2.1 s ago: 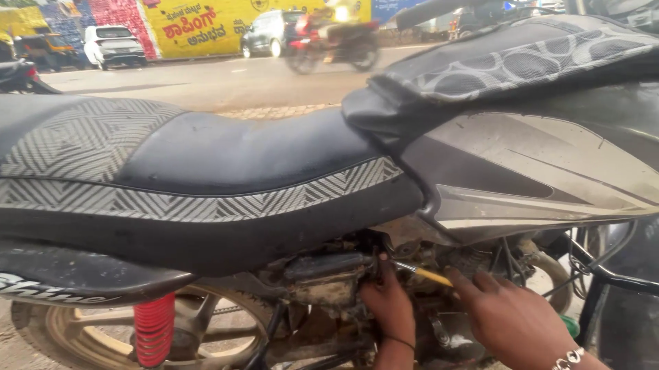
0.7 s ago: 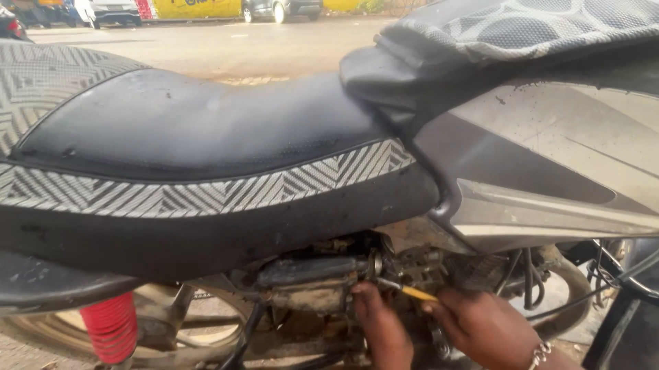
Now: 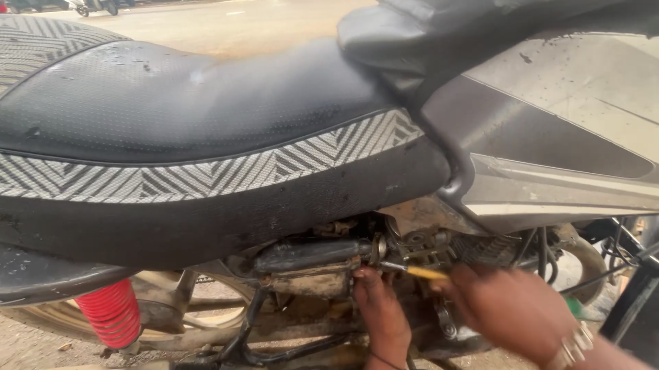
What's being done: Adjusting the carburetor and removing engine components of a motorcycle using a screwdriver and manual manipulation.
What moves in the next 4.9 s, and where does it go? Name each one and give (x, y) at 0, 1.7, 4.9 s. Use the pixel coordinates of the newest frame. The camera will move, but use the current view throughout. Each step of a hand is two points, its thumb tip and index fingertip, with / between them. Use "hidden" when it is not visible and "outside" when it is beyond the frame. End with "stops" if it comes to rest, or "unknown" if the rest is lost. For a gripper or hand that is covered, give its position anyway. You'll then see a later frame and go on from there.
yellow-shafted screwdriver with green handle: (435, 274) (400, 286) (396, 292)
left hand: (357, 268)/(387, 272) (400, 296)/(404, 294) (426, 290)/(426, 282)
right hand: (445, 287)/(466, 293) (400, 299)/(401, 333) (401, 299)/(406, 289)

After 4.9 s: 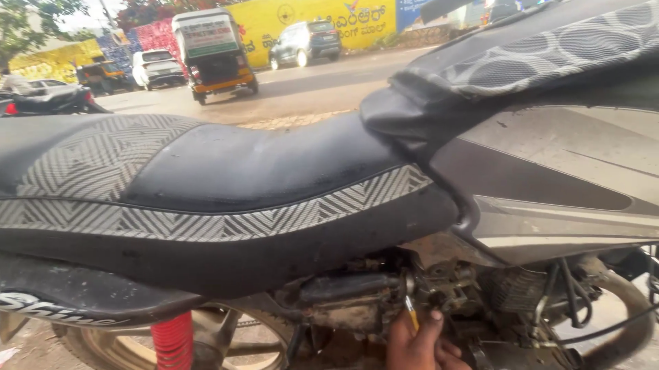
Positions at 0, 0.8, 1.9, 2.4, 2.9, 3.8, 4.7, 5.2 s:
yellow-shafted screwdriver with green handle: (414, 320) (411, 311) (411, 302) (412, 300) (410, 299) (418, 300) (421, 327) hidden
metal carburetor: (445, 288) (445, 288) (445, 288) (445, 288) (445, 288) (445, 288) (445, 288) (441, 275)
left hand: (434, 310)/(436, 304) (441, 313)/(429, 325) (415, 307)/(431, 321) (419, 308)/(430, 318) (419, 305)/(435, 319) (429, 302)/(426, 318) (415, 311)/(430, 306) (459, 290)/(444, 273)

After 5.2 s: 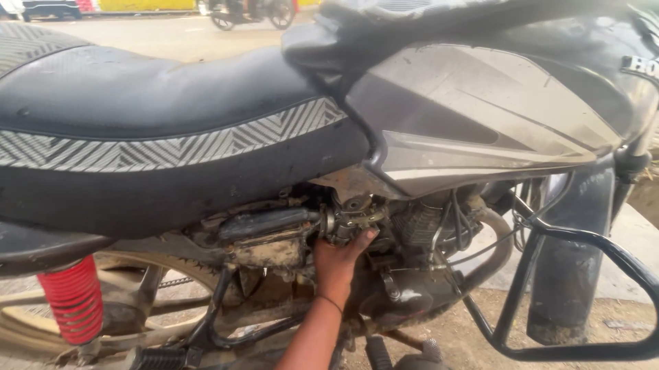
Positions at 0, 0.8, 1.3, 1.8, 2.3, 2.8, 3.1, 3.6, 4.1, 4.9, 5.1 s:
metal carburetor: (357, 224) (363, 222) (361, 225) (363, 228) (362, 231) (361, 233) (365, 236) (363, 232) (360, 233) (362, 231) (363, 228)
left hand: (372, 233)/(361, 222) (349, 232)/(343, 246) (328, 226)/(334, 247) (335, 234)/(346, 233) (332, 236)/(340, 234) (343, 244)/(341, 247) (340, 235)/(344, 240) (336, 228)/(330, 264) (331, 230)/(336, 253) (335, 229)/(340, 254) (331, 228)/(332, 255)

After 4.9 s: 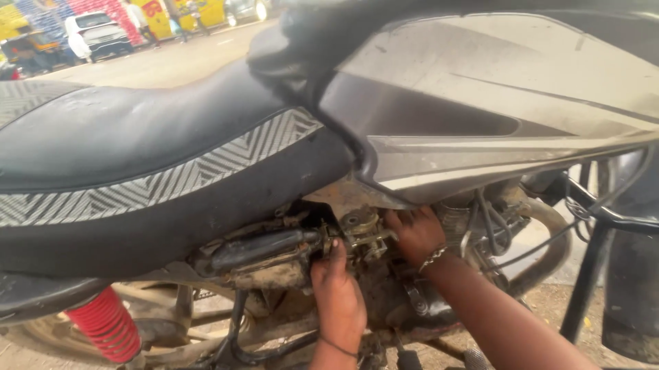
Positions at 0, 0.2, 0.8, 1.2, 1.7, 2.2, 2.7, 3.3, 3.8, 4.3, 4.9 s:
metal carburetor: (367, 242) (366, 239) (375, 233) (377, 237) (366, 243) (364, 248) (361, 237) (364, 248) (364, 243) (356, 245) (354, 246)
left hand: (336, 242)/(343, 268) (334, 240)/(337, 269) (359, 260)/(348, 234) (352, 249)/(329, 218) (352, 239)/(328, 220) (353, 234)/(323, 203) (355, 233)/(325, 198) (354, 272)/(336, 258) (321, 258)/(335, 252) (356, 248)/(352, 261) (348, 241)/(357, 239)
right hand: (399, 228)/(388, 212) (400, 227)/(386, 205) (395, 227)/(380, 195) (387, 267)/(408, 211) (358, 224)/(374, 187) (357, 230)/(373, 193) (359, 226)/(378, 202) (354, 243)/(381, 196) (349, 236)/(388, 230) (343, 239)/(388, 237) (338, 246)/(388, 246)

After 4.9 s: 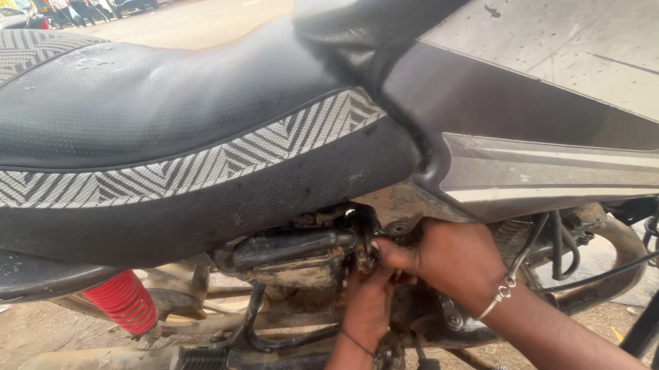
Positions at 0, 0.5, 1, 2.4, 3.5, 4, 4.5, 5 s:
metal carburetor: (394, 257) (398, 263) (409, 257) (412, 249) (410, 247) (415, 250) stops
left hand: (388, 251)/(397, 246) (385, 256)/(402, 252) (372, 255)/(379, 251) (394, 262)/(395, 252) (394, 258)/(395, 250) (393, 260)/(394, 245) (398, 259)/(390, 248) (393, 259)/(388, 246)
right hand: (376, 257)/(437, 262) (382, 255)/(428, 226) (467, 226)/(432, 223) (461, 202)/(437, 194) (461, 204)/(437, 195) (462, 213)/(445, 199) (458, 217)/(441, 204) (458, 217)/(437, 205)

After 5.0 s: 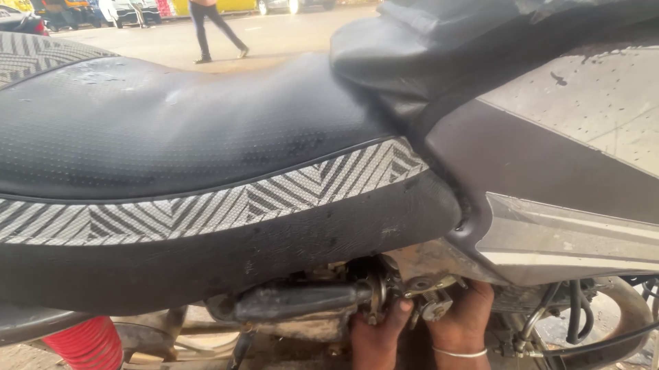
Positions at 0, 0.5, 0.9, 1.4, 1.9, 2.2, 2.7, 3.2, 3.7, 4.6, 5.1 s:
metal carburetor: (426, 298) (427, 298) (427, 297) (438, 300) (435, 287) (443, 288) (438, 288) (438, 285) (442, 284) (437, 278) (437, 280)
left hand: (404, 302)/(395, 286) (400, 293)/(397, 285) (397, 294)/(387, 279) (408, 301)/(407, 300) (413, 325)/(406, 295) (418, 291)/(410, 291) (415, 296)/(415, 296) (420, 294)/(415, 291) (419, 289)/(405, 295) (413, 284)/(405, 271) (424, 288)/(408, 268)
right hand: (474, 260)/(450, 245) (475, 258)/(451, 243) (473, 261)/(447, 249) (473, 321)/(475, 307) (356, 341)/(386, 283) outside/(419, 345) (431, 291)/(420, 278) (468, 288)/(441, 261) (491, 258)/(437, 241) (483, 252)/(421, 239) (482, 254)/(425, 238)

